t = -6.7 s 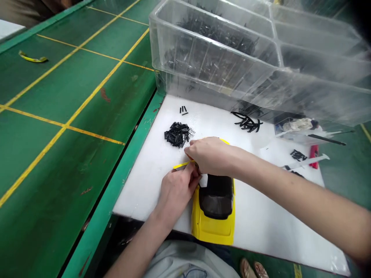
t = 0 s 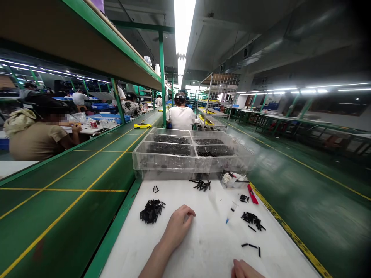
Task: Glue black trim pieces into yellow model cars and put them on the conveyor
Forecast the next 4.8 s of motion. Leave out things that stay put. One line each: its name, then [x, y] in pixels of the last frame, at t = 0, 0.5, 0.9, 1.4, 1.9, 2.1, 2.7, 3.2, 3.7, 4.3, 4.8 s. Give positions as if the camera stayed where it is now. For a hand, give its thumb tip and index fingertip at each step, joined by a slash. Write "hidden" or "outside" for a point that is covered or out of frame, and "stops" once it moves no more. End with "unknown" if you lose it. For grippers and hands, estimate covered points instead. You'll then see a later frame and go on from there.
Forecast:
small black trim piece: hidden hidden hidden hidden outside outside outside outside [261, 244] hidden hidden
left hand: [189, 216]/[195, 219] [192, 221]/[192, 207] [191, 217]/[192, 206] [190, 214]/[193, 209] [224, 266]/outside [229, 275]/outside outside outside [218, 268]/outside [218, 270]/outside [228, 257]/outside

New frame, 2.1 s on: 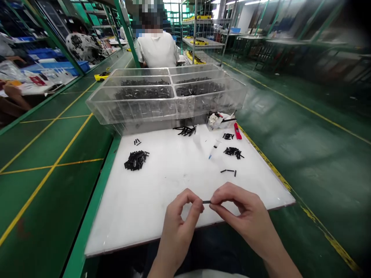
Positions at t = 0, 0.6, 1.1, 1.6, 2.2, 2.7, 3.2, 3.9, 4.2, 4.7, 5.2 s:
small black trim piece: [206, 202] [206, 209] [209, 207] [236, 169] hidden hidden hidden hidden hidden hidden hidden
small black trim piece: hidden hidden hidden hidden hidden [213, 188] [208, 195] [201, 193] [162, 178] [117, 160] [117, 160]
small black trim piece: hidden hidden hidden hidden hidden hidden hidden hidden [242, 155] [247, 154] [209, 189]
left hand: [199, 198]/[198, 215] [198, 205]/[200, 223] [204, 211]/[207, 223] [195, 192]/[197, 198] [195, 193]/[197, 198] [202, 185]/[205, 200] [201, 190]/[201, 205] [191, 196]/[191, 204] [129, 158]/[128, 163] [178, 180]/[176, 188] [204, 184]/[205, 198]
right hand: [211, 203]/[212, 207] [211, 213]/[211, 209] [210, 205]/[209, 203] [237, 171]/[232, 168] [226, 149]/[221, 152] [213, 193]/[217, 189] [213, 195]/[214, 200] [212, 187]/[211, 192] [247, 156]/[244, 158] [248, 157]/[248, 158] [214, 190]/[214, 191]

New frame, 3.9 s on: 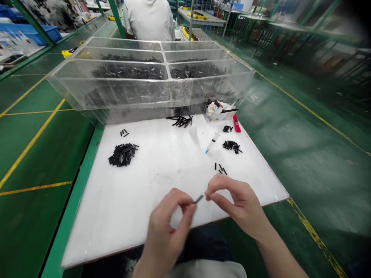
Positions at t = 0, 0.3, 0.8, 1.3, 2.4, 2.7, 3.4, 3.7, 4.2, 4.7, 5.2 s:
small black trim piece: [198, 199] [151, 181] [93, 159] stops
small black trim piece: hidden [240, 150] [246, 150] [207, 193] [207, 181] [220, 172] hidden hidden hidden hidden hidden
small black trim piece: hidden hidden hidden hidden hidden hidden [224, 152] [206, 184] [205, 196] [222, 171] hidden
left hand: [186, 202]/[187, 211] [110, 155]/[109, 160] [170, 181]/[168, 189] [202, 188]/[202, 203] [199, 181]/[202, 183] [196, 177]/[197, 180] [196, 178]/[198, 183] [201, 181]/[202, 195] [199, 184]/[198, 202] [196, 177]/[199, 182] [195, 178]/[197, 185]
right hand: [210, 192]/[209, 197] [245, 152]/[242, 153] [246, 153]/[246, 154] [214, 195]/[214, 197] [215, 186]/[213, 189] [229, 166]/[228, 165] [226, 151]/[225, 154] [209, 184]/[208, 185] [210, 198]/[208, 198] [222, 174]/[223, 177] [224, 141]/[222, 140]

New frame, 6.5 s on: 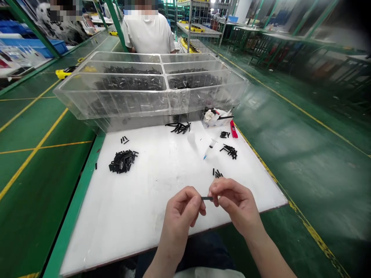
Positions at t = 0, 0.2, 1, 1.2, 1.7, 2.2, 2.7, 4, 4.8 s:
small black trim piece: [206, 198] [208, 199] [205, 199] [206, 190] [206, 182] hidden hidden [205, 218] [206, 215]
left hand: [200, 195]/[200, 213] [200, 194]/[201, 212] [198, 191]/[199, 208] [203, 192]/[203, 202] [186, 185]/[185, 192] [189, 191]/[190, 200] [123, 168]/[125, 170] [197, 213]/[197, 227] [198, 213]/[198, 229]
right hand: [217, 200]/[212, 196] [212, 203]/[211, 199] [209, 203]/[210, 203] [206, 202]/[206, 204] [214, 184]/[212, 184] [197, 195]/[194, 200] [212, 188]/[208, 187] [203, 222]/[209, 217] [208, 214]/[208, 214]

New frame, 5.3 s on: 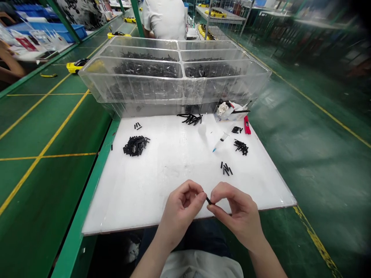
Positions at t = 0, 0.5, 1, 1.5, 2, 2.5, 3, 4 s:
small black trim piece: hidden [237, 147] [217, 181] [210, 196] [210, 193] [204, 193] hidden hidden
left hand: [208, 192]/[205, 200] [131, 136]/[122, 145] [205, 178]/[205, 189] [205, 185]/[203, 199] [204, 188]/[204, 204] [200, 192]/[198, 199] [138, 151]/[138, 154] [119, 144]/[116, 143]
right hand: [207, 207]/[211, 208] [241, 148]/[237, 148] [218, 182]/[217, 176] [217, 195]/[214, 195] [215, 194]/[214, 195] [209, 192]/[208, 195] [197, 181]/[191, 180] [241, 156]/[237, 156]

